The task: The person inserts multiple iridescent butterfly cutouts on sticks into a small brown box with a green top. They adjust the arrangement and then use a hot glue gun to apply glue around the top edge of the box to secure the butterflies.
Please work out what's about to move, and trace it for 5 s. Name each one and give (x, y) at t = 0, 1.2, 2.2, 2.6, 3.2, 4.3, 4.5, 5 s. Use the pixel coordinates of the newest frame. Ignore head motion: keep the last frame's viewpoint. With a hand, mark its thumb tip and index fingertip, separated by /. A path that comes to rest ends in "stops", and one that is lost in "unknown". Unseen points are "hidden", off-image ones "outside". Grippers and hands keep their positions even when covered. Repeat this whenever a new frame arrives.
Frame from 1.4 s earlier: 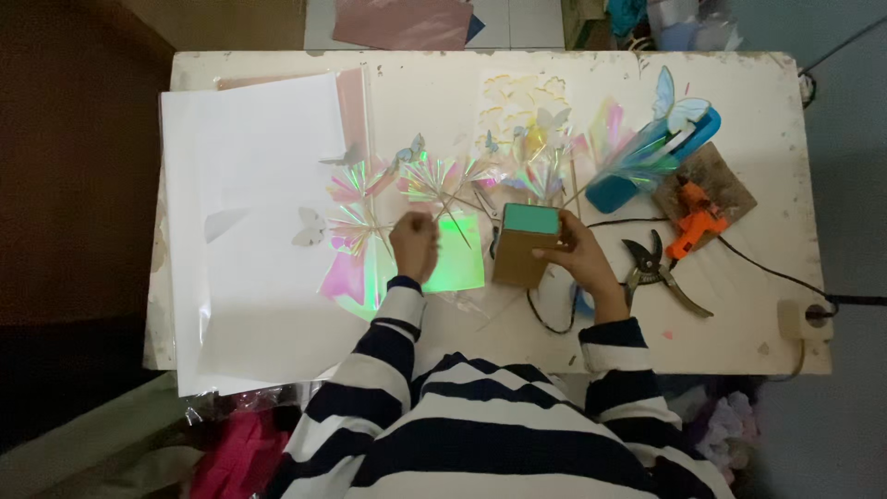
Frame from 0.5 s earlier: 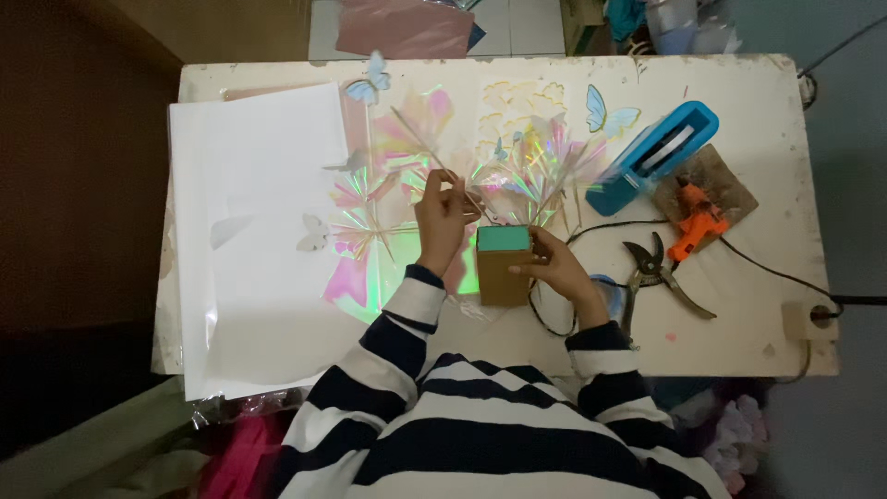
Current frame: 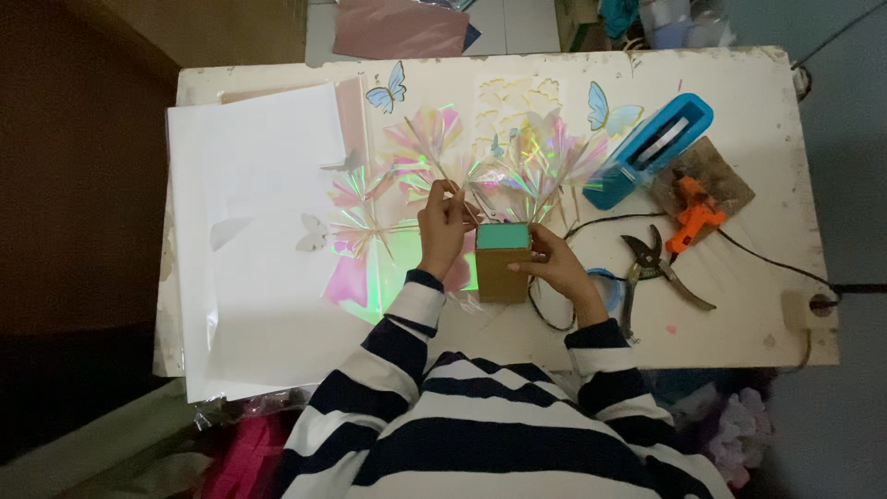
blue butterfly stick with iridescent frill: (572, 159) (563, 159) (563, 158) (564, 156) (563, 151) (559, 148) (560, 149) (552, 147)
blue butterfly stick with iridescent frill: (427, 144) (431, 160) (435, 165) (434, 165) (443, 156) stops
butterfly stick with iridescent frill: (363, 231) (363, 231) (363, 231) (363, 231) (356, 230) (408, 185) (394, 184) (375, 190)
left hand: (461, 191)/(462, 193) (462, 204)/(460, 209) (461, 208)/(462, 213) (463, 208)/(462, 216) (384, 235)/(375, 243) (408, 247)/(405, 231) (404, 248)/(404, 232) (432, 233)/(432, 229)
right hand: (508, 269)/(514, 229) (502, 265)/(508, 229) (500, 264)/(506, 229) (499, 263)/(506, 226) (499, 256)/(510, 217) (493, 252)/(506, 214) (493, 252)/(504, 213) (489, 250)/(498, 213)

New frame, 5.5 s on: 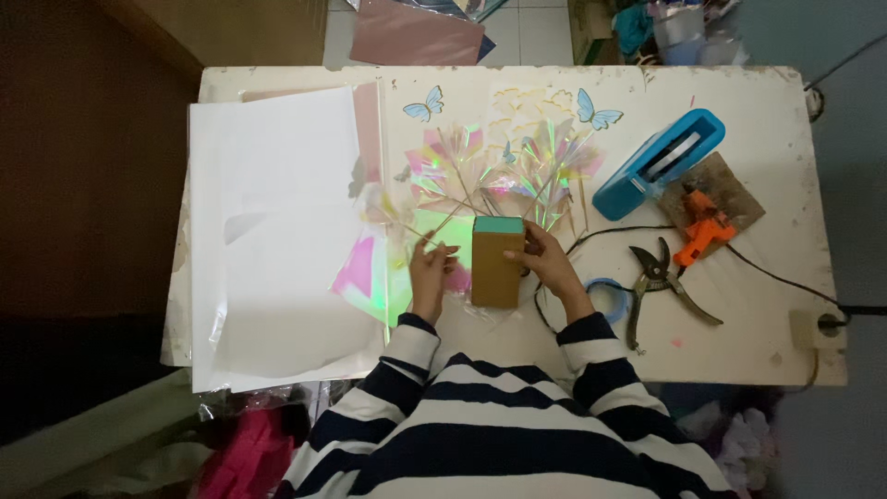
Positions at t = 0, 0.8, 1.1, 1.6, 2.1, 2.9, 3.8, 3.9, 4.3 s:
brown box with green foam top: (498, 261) (475, 257) (387, 242) (410, 243) (479, 246) (490, 253) stops
blue butterfly stick with iridescent frill: (563, 155) (541, 97) (396, 89) (419, 115) (527, 137) (553, 146) stops
blue butterfly stick with iridescent frill: (452, 157) (378, 123) (253, 134) (310, 151) (417, 150) (437, 157) stops
butterfly stick with iridescent frill: (394, 216) (396, 242) hidden hidden hidden hidden hidden hidden hidden
large blue butterfly stick with iridescent frill: (543, 189) (543, 189) (543, 189) (530, 184) (585, 146) (504, 134) (491, 159) (496, 158) (498, 159)
left hand: (441, 243)/(432, 234) (471, 254)/(445, 224) (379, 233)/(344, 211) (404, 230)/(374, 214) (481, 241)/(455, 213) (492, 254)/(467, 223) (498, 252)/(470, 223) (498, 254)/(472, 223) (499, 260)/(471, 226)
right hand: (499, 257)/(508, 221) (505, 216)/(506, 220) (452, 217)/(428, 201) (518, 226)/(517, 220) (543, 201)/(538, 197) (499, 193)/(497, 190) (490, 200)/(492, 200) (491, 200)/(493, 201) (491, 190)/(493, 190)

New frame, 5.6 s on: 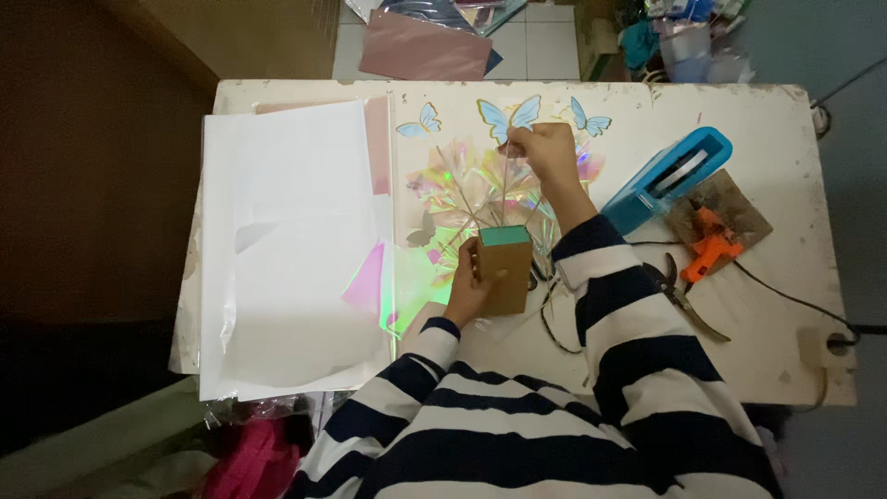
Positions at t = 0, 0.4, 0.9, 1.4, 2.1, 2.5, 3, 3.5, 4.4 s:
brown box with green foam top: (504, 269) (505, 271) (503, 271) (500, 273) (499, 274) (500, 274) (501, 274) (480, 262) (438, 269)
blue butterfly stick with iridescent frill: (571, 164) (577, 164) (555, 165) (559, 170) (559, 169) (557, 170) (557, 169) (527, 151) (450, 153)
blue butterfly stick with iridescent frill: (449, 172) (451, 172) (448, 173) (447, 173) (445, 175) (447, 175) (445, 176) (410, 169) (346, 193)
large blue butterfly stick with iridescent frill: (504, 175) (508, 174) (506, 174) (505, 174) (505, 174) (504, 174) (502, 176) (468, 163) (398, 175)
small blue butterfly stick with iridescent frill: hidden hidden hidden hidden hidden hidden hidden (517, 207) (501, 195)
left hand: (507, 270)/(481, 239) (508, 272)/(481, 239) (507, 271)/(480, 239) (506, 272)/(478, 239) (503, 275)/(478, 240) (506, 274)/(478, 241) (506, 276)/(478, 242) (476, 259)/(451, 233) (439, 256)/(406, 244)
right hand: (505, 132)/(515, 145) (508, 130)/(520, 145) (582, 141)/(583, 144) (503, 220)/(506, 223) (502, 223)/(505, 220) (505, 221)/(506, 219) (503, 222)/(501, 217) (528, 205)/(525, 205) (475, 211)/(475, 213)

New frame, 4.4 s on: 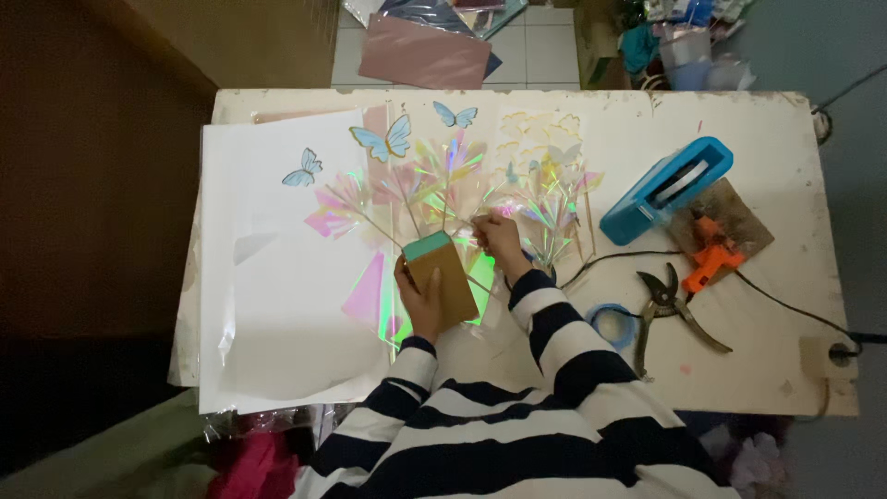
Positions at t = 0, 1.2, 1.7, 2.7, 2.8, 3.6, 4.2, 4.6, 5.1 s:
brown box with green foam top: (439, 280) (480, 273) (477, 274) (478, 274) (479, 274) (478, 276) (449, 264) (451, 266) (475, 267)
blue butterfly stick with iridescent frill: (450, 164) (524, 163) (517, 165) (520, 164) (518, 162) (519, 163) (451, 144) (462, 148) (513, 153)
blue butterfly stick with iridescent frill: (345, 205) (405, 189) (397, 196) (399, 197) (399, 196) (399, 199) (341, 200) (352, 194) (393, 190)
large blue butterfly stick with iridescent frill: (398, 186) (467, 182) (460, 185) (462, 186) (460, 185) (461, 188) (396, 173) (411, 172) (456, 176)
small blue butterfly stick with iridescent frill: (502, 202) (610, 193) (570, 174) (560, 183) (561, 185) (554, 188) (492, 158) (500, 163) (546, 176)
blue butterfly stick with iridescent frill: (561, 198) (561, 198) hidden hidden hidden hidden (571, 185) (568, 186) (644, 156)
left hand: (439, 268)/(406, 255) (489, 275)/(455, 245) (483, 278)/(451, 247) (487, 277)/(452, 246) (486, 278)/(453, 246) (485, 279)/(454, 250) (449, 261)/(410, 241) (455, 260)/(416, 239) (484, 269)/(447, 240)
right hand: (476, 219)/(475, 220) (572, 220)/(571, 213) (533, 212)/(534, 205) (519, 219)/(522, 219) (520, 220)/(521, 221) (515, 225)/(515, 233) (574, 237)/(579, 230) (571, 243)/(575, 231) (607, 212)/(612, 208)

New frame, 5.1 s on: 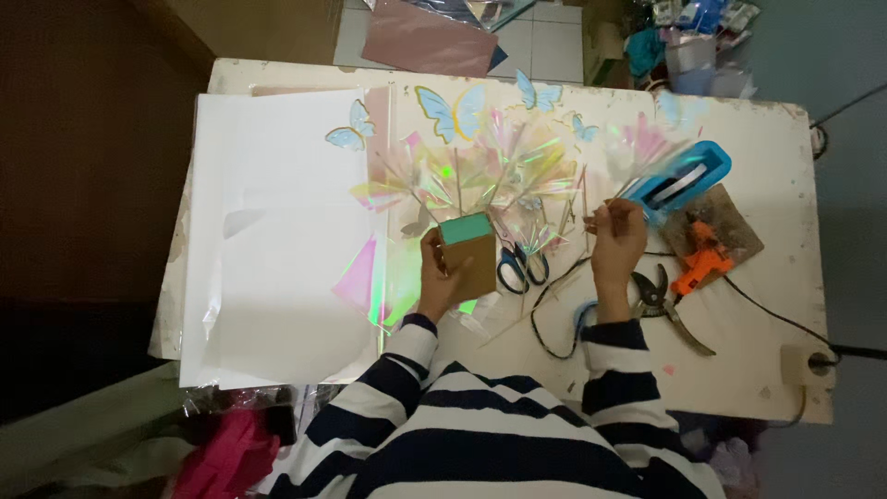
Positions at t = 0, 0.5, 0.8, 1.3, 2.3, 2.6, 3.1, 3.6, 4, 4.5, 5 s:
brown box with green foam top: (468, 256) (481, 267) (480, 269) (481, 273) (484, 279) (485, 282) (491, 276) (489, 278) (490, 283) stops
blue butterfly stick with iridescent frill: (514, 144) (540, 158) (538, 156) (540, 157) (542, 158) (548, 162) (561, 169) stops
blue butterfly stick with iridescent frill: (391, 173) (422, 170) (421, 170) (424, 167) (429, 165) (434, 165) (452, 165) (447, 162) (447, 169) (446, 173) (434, 178)
large blue butterfly stick with iridescent frill: (456, 164) (485, 162) (484, 164) (487, 168) (486, 170) (494, 173) (508, 174) (507, 176) (506, 178) (507, 179) (496, 179)
small blue butterfly stick with iridescent frill: (546, 169) (569, 181) (568, 180) (572, 183) (572, 185) (578, 190) (589, 199) stops
blue butterfly stick with iridescent frill: (644, 155) (489, 154) (461, 158) (424, 173) (417, 191) (427, 184) (444, 172) (432, 177) (425, 197) (425, 207) (420, 213)
left hand: (477, 259)/(442, 228) (491, 266)/(459, 229) (491, 264)/(457, 228) (488, 263)/(458, 229) (480, 272)/(465, 236) (482, 272)/(466, 232) (488, 276)/(467, 233) (489, 274)/(471, 236) (487, 274)/(473, 239) (488, 274)/(476, 245) (482, 273)/(473, 236)
right hand: (604, 209)/(609, 205) (466, 214)/(468, 209) (460, 213)/(459, 210) (454, 214)/(449, 212) (457, 233)/(451, 226) (461, 231)/(453, 225) (467, 220)/(464, 216) (465, 224)/(457, 221) (463, 234)/(461, 233) (466, 247)/(463, 242) (456, 247)/(457, 239)

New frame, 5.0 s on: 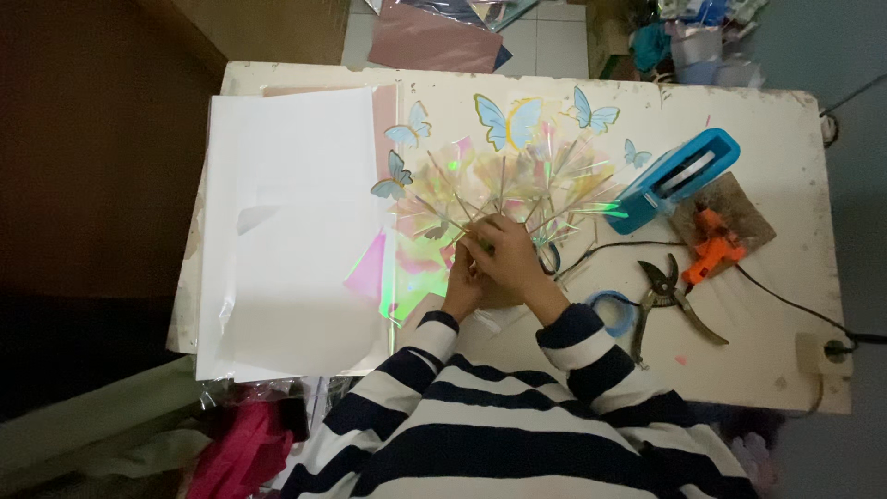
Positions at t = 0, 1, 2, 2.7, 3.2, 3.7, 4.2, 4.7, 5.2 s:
brown box with green foam top: (496, 280) (494, 279) (490, 249) (493, 246) (489, 248) (487, 251) (486, 246) (489, 239) (485, 236)
blue butterfly stick with iridescent frill: (563, 161) (566, 164) (541, 144) (545, 141) (549, 143) (543, 147) (542, 142) (548, 135) (536, 127)
blue butterfly stick with iridescent frill: (442, 172) (444, 170) (422, 157) (429, 152) (435, 146) (426, 152) (424, 147) (422, 145) (407, 148)
large blue butterfly stick with iridescent frill: (503, 172) (506, 173) (481, 156) (488, 150) (491, 149) (481, 153) (483, 149) (485, 144) (471, 144)
small blue butterfly stick with iridescent frill: (592, 190) (595, 193) (575, 173) (573, 170) (575, 176) (568, 178) (570, 173) (577, 167) (566, 159)
blue butterfly stick with iridescent frill: (430, 205) (437, 210) (417, 199) (422, 189) (425, 182) (415, 186) (414, 185) (413, 187) (405, 191)
left hand: (491, 265)/(481, 228) (491, 268)/(479, 229) (492, 248)/(469, 221) (495, 245)/(467, 215) (464, 206)/(467, 206) (449, 207)/(460, 211) (453, 206)/(459, 211) (488, 235)/(461, 199) (485, 234)/(449, 194)
right hand: (465, 238)/(466, 231) (467, 235)/(469, 233) (533, 199)/(531, 204) (509, 219)/(516, 198) (491, 242)/(509, 202) (489, 245)/(505, 204) (490, 241)/(506, 197) (494, 237)/(509, 191) (493, 232)/(515, 185)

